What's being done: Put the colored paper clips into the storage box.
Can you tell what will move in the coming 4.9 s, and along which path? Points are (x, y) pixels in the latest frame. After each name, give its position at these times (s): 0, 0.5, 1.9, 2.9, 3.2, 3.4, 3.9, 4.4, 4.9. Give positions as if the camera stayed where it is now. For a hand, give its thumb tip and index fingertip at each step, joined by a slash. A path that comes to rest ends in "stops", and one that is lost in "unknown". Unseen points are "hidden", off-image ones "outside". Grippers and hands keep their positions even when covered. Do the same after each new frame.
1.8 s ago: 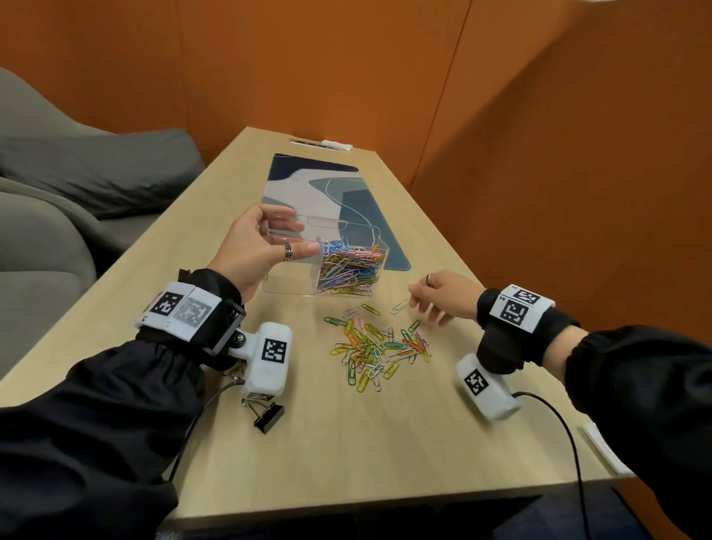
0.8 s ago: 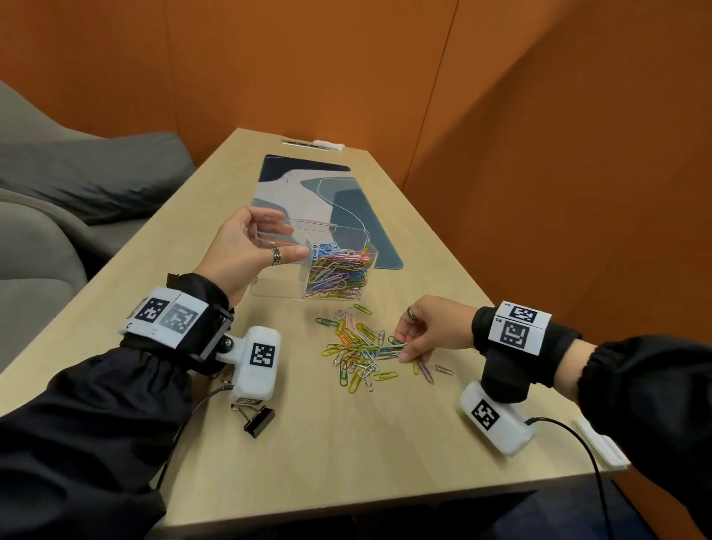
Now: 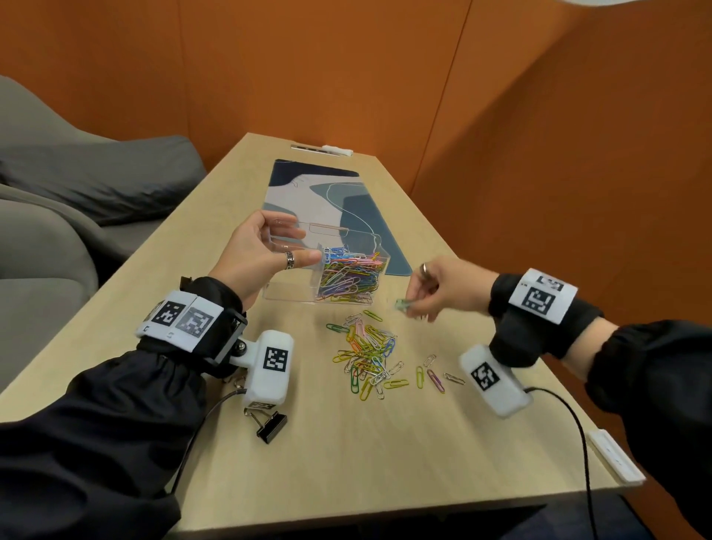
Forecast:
clear plastic storage box: (325, 265) (327, 266) (316, 255) (309, 249) (309, 249) (310, 250) (313, 252) (320, 262) (311, 250)
small bunch of green paper clips: (403, 305) (360, 244) hidden hidden hidden hidden hidden hidden hidden
pinch of colored paper clips: hidden hidden hidden hidden hidden (386, 362) (384, 352) (370, 228) hidden
left hand: (318, 249)/(297, 217) (320, 252)/(300, 218) (310, 244)/(286, 212) (303, 237)/(276, 207) (303, 238)/(274, 208) (302, 238)/(276, 210) (305, 240)/(279, 211) (314, 247)/(289, 216) (305, 239)/(277, 209)
right hand: (406, 315)/(411, 306) (362, 248)/(353, 240) (367, 352)/(362, 369) (378, 302)/(372, 304) (352, 344)/(354, 338) (386, 389)/(367, 359) (383, 361)/(380, 350) (362, 236)/(363, 224) (351, 228)/(363, 244)

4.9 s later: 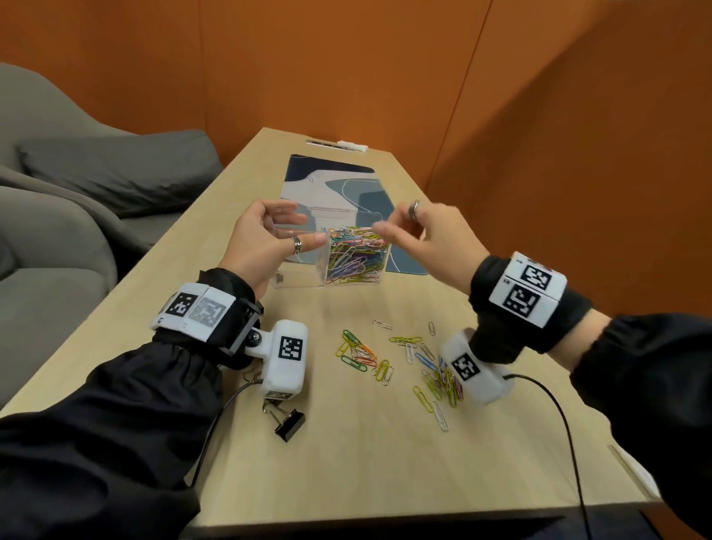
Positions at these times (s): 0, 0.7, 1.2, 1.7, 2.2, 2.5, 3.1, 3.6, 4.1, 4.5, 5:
clear plastic storage box: (330, 247) (330, 249) (334, 252) (335, 252) (334, 252) (332, 252) (331, 253) (348, 260) (389, 247) (467, 266) (485, 269)
bunch of blue and yellow paper clips: hidden hidden hidden (444, 376) (448, 392) (433, 376) (410, 255) (375, 243) hidden hidden hidden
left hand: (325, 236)/(298, 204) (324, 236)/(299, 206) (328, 239)/(304, 207) (329, 240)/(305, 208) (328, 241)/(305, 208) (328, 242)/(303, 209) (328, 243)/(302, 209) (339, 248)/(319, 214) (368, 230)/(353, 196) (432, 221)/(399, 221) (407, 356)/(401, 352)
right hand: (373, 225)/(384, 242) (408, 324)/(389, 315) (421, 329)/(409, 331) (421, 360)/(423, 362) (449, 416)/(434, 387) (432, 386)/(430, 375) (417, 259)/(417, 253) (379, 245)/(371, 229) (447, 229)/(448, 198) (500, 268)/(498, 255) (503, 272)/(519, 262)

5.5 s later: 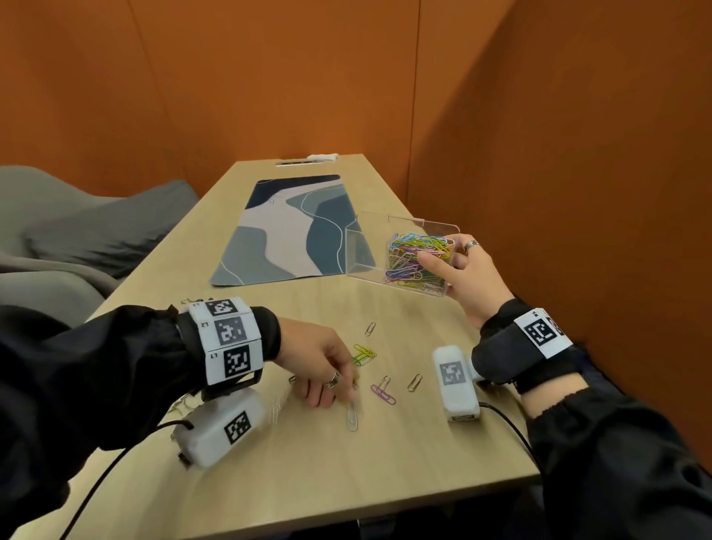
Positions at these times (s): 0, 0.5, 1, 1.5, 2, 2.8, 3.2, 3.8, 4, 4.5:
clear plastic storage box: (400, 255) (403, 255) (405, 255) (403, 257) (399, 259) (393, 266) (384, 270) stops
bunch of yellow and green paper clips: hidden hidden hidden (357, 357) (366, 352) (362, 334) (385, 219) (407, 250) hidden hidden
left hand: (349, 394)/(346, 398) (377, 380)/(384, 385) (393, 412)/(410, 363) (357, 340)/(362, 320) (379, 365)/(375, 338) (368, 337)/(364, 326) (392, 226)/(389, 217) (417, 248)/(418, 235) (414, 241)/(424, 224) (391, 243)/(406, 238)
right hand: (418, 254)/(434, 242) (421, 253)/(436, 244) (424, 252)/(440, 242) (421, 256)/(438, 244) (418, 258)/(434, 244) (412, 267)/(426, 252) (405, 273)/(416, 254) stops

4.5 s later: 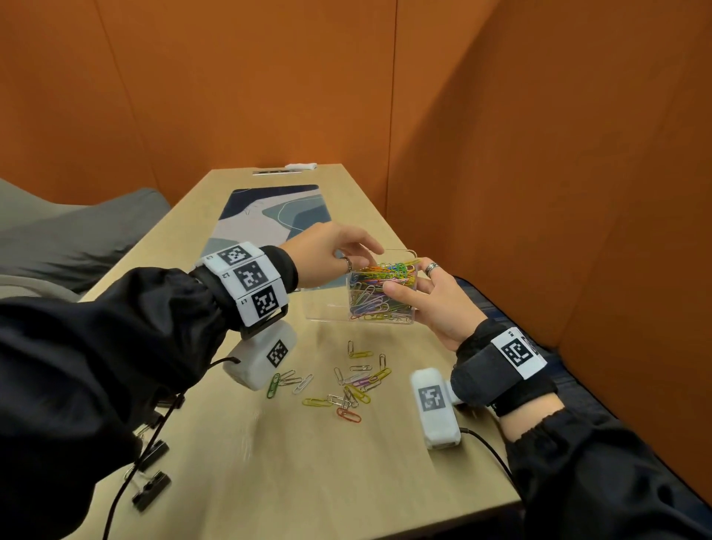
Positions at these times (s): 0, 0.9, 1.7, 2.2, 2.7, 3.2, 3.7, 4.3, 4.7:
pinch of yellow and orange paper clips: hidden hidden (356, 364) (358, 359) (382, 245) hidden hidden hidden hidden
green paper clips: (274, 385) (274, 385) (274, 385) (274, 385) (274, 385) (274, 385) (274, 385) (274, 385) (323, 374)
left hand: (367, 260)/(383, 254) (336, 386)/(337, 353) (364, 360)/(365, 350) (364, 355)/(360, 348) (382, 244)/(378, 241) (410, 251)/(418, 252) (401, 233)/(404, 239) (321, 405)/(354, 351) (345, 370)/(353, 357)

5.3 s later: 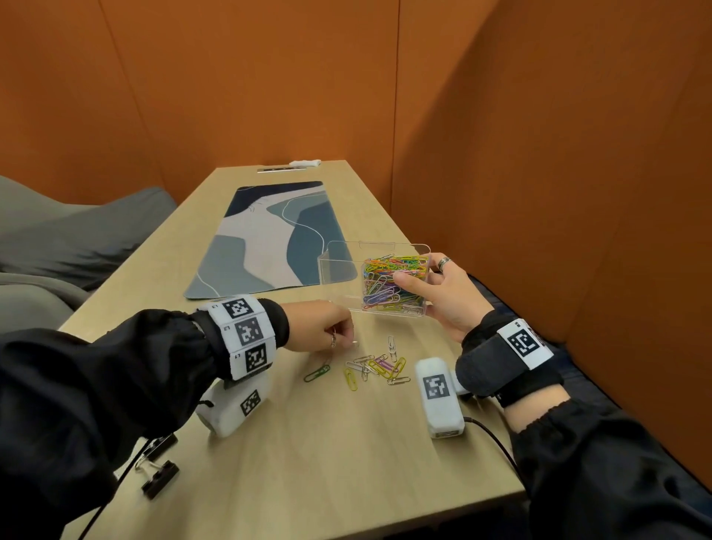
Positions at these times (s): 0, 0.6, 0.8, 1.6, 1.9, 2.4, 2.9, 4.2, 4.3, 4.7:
bunch of white and pink paper clips: (348, 341) (370, 363) (373, 363) (382, 240) (403, 256) hidden hidden hidden hidden hidden
left hand: (349, 340)/(349, 340) (375, 379)/(377, 351) (375, 365)/(379, 356) (390, 239)/(391, 238) (403, 257)/(404, 254) (405, 228)/(408, 231) (329, 374)/(321, 349) (392, 232)/(389, 239) (377, 212)/(374, 230) (367, 227)/(369, 234)

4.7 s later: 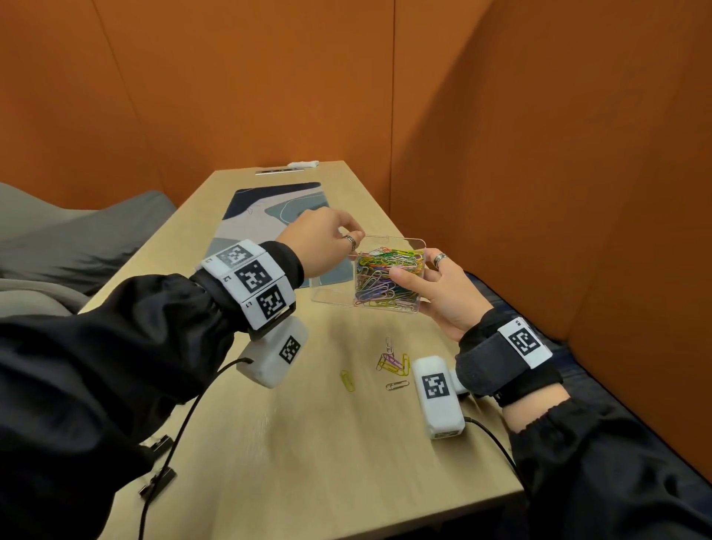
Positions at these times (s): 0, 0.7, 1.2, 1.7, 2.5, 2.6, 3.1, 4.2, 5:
clear plastic storage box: (368, 273) (386, 265) (390, 264) (388, 266) (378, 273) (375, 275) (373, 275) (389, 266) (385, 269)
bunch of pink and yellow paper clips: (393, 363) (393, 363) (399, 365) (399, 366) (385, 255) (390, 236) (406, 252) hidden hidden
white paper clip: (397, 385) (397, 385) (397, 385) (377, 378) (370, 380) stops
left hand: (362, 228)/(364, 234) (382, 277)/(372, 288) (411, 369)/(403, 346) (398, 363)/(401, 354) (388, 255)/(384, 250) (399, 233)/(395, 229) (401, 244)/(413, 240) (400, 354)/(407, 351) (371, 373)/(373, 369)
right hand: (392, 269)/(399, 251) (403, 262)/(415, 250) (405, 263)/(420, 253) (405, 264)/(417, 252) (397, 270)/(409, 256) (395, 271)/(406, 255) (393, 270)/(405, 253) (407, 264)/(420, 253) (403, 265)/(417, 253)

